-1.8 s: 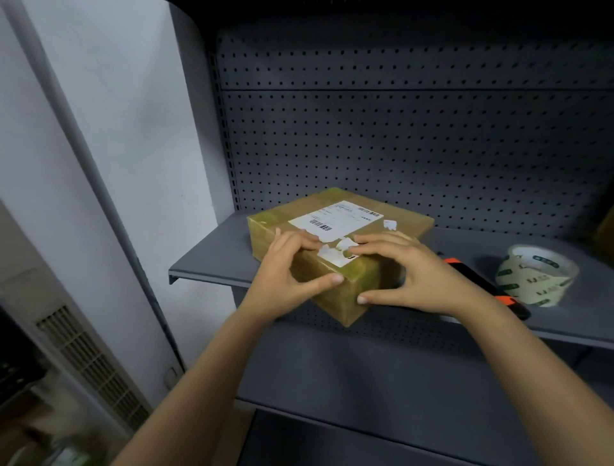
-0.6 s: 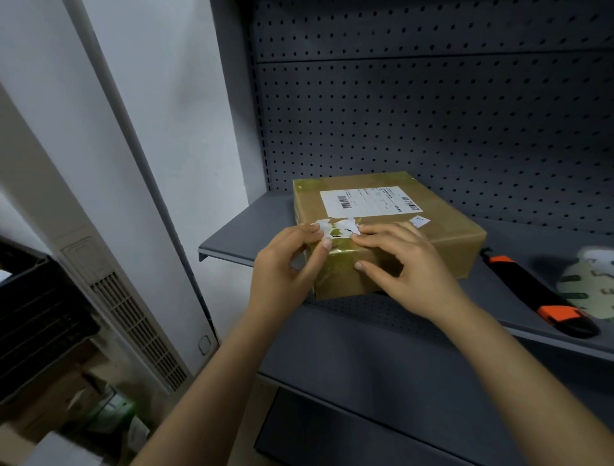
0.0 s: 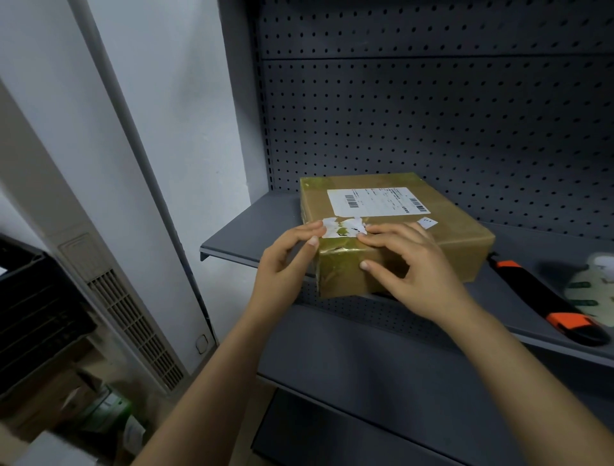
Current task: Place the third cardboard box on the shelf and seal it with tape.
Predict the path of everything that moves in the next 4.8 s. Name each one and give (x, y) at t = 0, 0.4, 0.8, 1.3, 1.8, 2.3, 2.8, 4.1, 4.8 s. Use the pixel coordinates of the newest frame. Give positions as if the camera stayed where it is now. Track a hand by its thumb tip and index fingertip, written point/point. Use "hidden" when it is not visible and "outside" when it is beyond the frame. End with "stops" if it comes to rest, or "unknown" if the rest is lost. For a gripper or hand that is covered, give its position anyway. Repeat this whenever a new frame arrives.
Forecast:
roll of clear tape: (593, 290) (593, 290) (593, 290) (593, 290) (593, 290) (593, 290) (593, 290) (497, 306) outside
left hand: (313, 240)/(323, 233) (329, 251)/(325, 235) (324, 241)/(326, 234) (326, 261)/(328, 243) (331, 255)/(333, 244) (355, 259)/(354, 254) (528, 313)/(527, 307) (574, 324)/(554, 320) outside
right hand: (364, 262)/(359, 235) (363, 262)/(358, 238) (360, 261)/(341, 233) (345, 259)/(342, 247) (344, 261)/(345, 248) (384, 262)/(392, 257) (610, 357)/outside (587, 300)/(579, 274) outside

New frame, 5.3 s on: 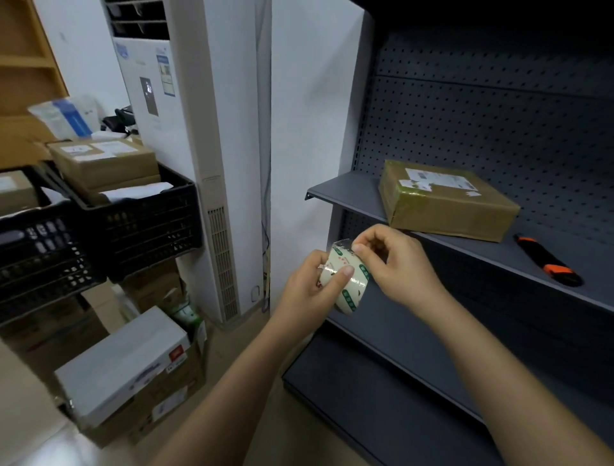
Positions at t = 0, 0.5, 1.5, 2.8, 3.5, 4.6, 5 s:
roll of clear tape: (344, 277) (409, 256) (401, 230) (398, 226) stops
left hand: (347, 267)/(338, 270) (421, 230)/(408, 243) (408, 199)/(400, 215) (405, 194)/(400, 211) stops
right hand: (356, 245)/(355, 248) (427, 208)/(428, 210) (407, 176)/(411, 180) (411, 169)/(420, 156) (413, 181)/(411, 172) (413, 188)/(410, 189) (426, 187)/(418, 188)

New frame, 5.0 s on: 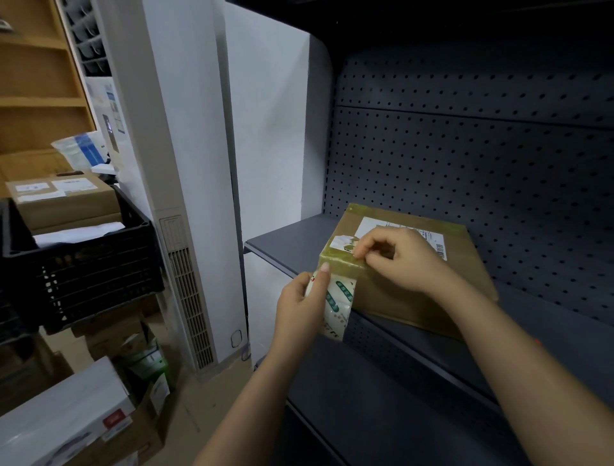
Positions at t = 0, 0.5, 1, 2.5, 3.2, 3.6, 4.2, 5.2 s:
roll of clear tape: (333, 305) (332, 308) (325, 324) (389, 375) (394, 382) (392, 380) (392, 379) (380, 386)
black and orange utility knife: (540, 363) (540, 363) (540, 363) (540, 363) outside (477, 337) (426, 335) (425, 264)
left hand: (326, 265)/(332, 286) (324, 275)/(331, 292) (320, 285)/(312, 293) (370, 322)/(367, 335) (377, 327)/(375, 341) (370, 329)/(371, 338) (367, 329)/(371, 339) (364, 333)/(363, 346)
right hand: (367, 254)/(353, 257) (336, 256)/(330, 251) (329, 262)/(332, 259) (513, 335)/(514, 329) (601, 364)/(604, 349) (471, 345)/(466, 320) (441, 350)/(431, 326) (400, 278)/(391, 263)

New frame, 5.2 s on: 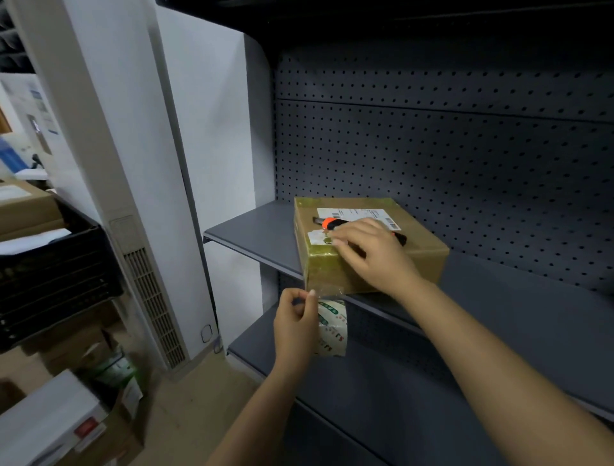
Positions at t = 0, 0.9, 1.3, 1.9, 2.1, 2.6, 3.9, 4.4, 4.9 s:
roll of clear tape: (328, 327) (304, 327) (282, 331) (262, 286) (260, 275) (277, 256) (283, 262) (280, 264) (336, 292)
left hand: (312, 289)/(313, 299) (295, 293)/(292, 296) (271, 310)/(272, 327) (276, 270)/(273, 267) (276, 258)/(266, 263) (293, 225)/(270, 239) (301, 229)/(282, 244) (290, 230)/(278, 251) (346, 265)/(341, 292)
right hand: (336, 241)/(329, 231) (311, 288)/(313, 290) (293, 294)/(297, 298) (298, 287)/(296, 290) (296, 262)/(296, 267) (315, 221)/(318, 232) (332, 231)/(326, 224) (301, 246)/(310, 229) (364, 263)/(354, 244)

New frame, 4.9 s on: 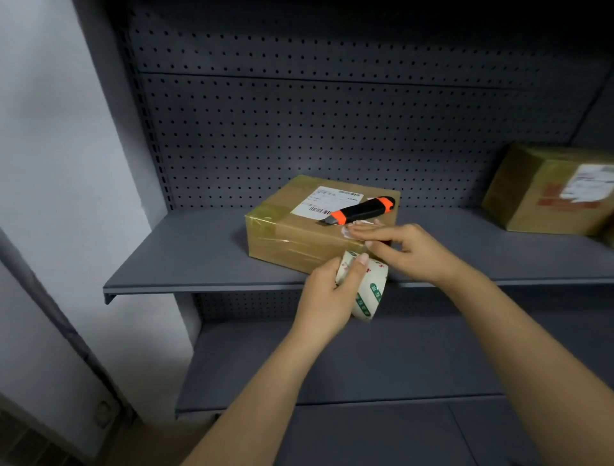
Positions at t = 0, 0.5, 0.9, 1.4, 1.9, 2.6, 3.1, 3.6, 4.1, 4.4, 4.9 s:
roll of clear tape: (363, 284) (366, 308) (372, 307) (372, 305) (373, 307) (371, 308) (370, 308) (373, 307) (371, 308) stops
black and orange utility knife: (360, 210) (360, 210) (360, 210) (360, 210) (355, 211) (384, 227) (395, 274) (427, 276) (377, 201) (351, 204) (362, 210)
left hand: (367, 254)/(363, 283) (363, 274)/(359, 312) (366, 268)/(362, 306) (367, 265)/(363, 299) (361, 269)/(351, 276) (358, 269)/(354, 276) (349, 271)/(351, 272) (350, 271)/(356, 273) (353, 267)/(353, 271) (353, 269)/(354, 274) (351, 272)/(354, 276)
right hand: (363, 246)/(347, 230) (363, 249)/(351, 234) (362, 252)/(355, 230) (361, 256)/(355, 230) (368, 213)/(358, 201) (390, 231)/(390, 225) (398, 284)/(402, 269) (429, 286)/(436, 274) (373, 209)/(377, 195) (339, 207)/(345, 194) (364, 251)/(358, 233)

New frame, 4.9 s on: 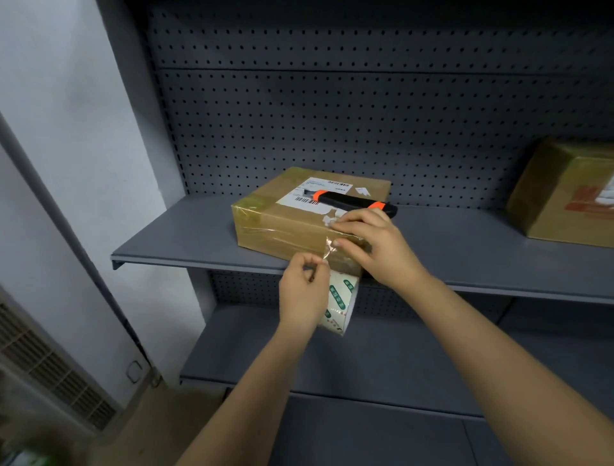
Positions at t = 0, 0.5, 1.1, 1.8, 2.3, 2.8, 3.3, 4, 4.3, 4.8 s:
roll of clear tape: (337, 303) (319, 316) (306, 307) (321, 302) (316, 262) (323, 256) (326, 253) (323, 250) (338, 255) (331, 257)
left hand: (322, 261)/(324, 266) (303, 277)/(305, 280) (306, 266)/(304, 272) (326, 291)/(317, 297) (344, 260)/(333, 264) (351, 253)/(339, 259) (355, 245)/(339, 249) (347, 253)/(335, 257) (366, 252)/(338, 258) (349, 246)/(328, 260)
right hand: (337, 241)/(334, 223) (326, 254)/(331, 228) (313, 273)/(318, 276) (352, 282)/(352, 288) (377, 258)/(374, 262) (378, 247)/(374, 250) (373, 239)/(373, 244) (364, 235)/(354, 218) (358, 240)/(347, 221) (351, 237)/(341, 222)

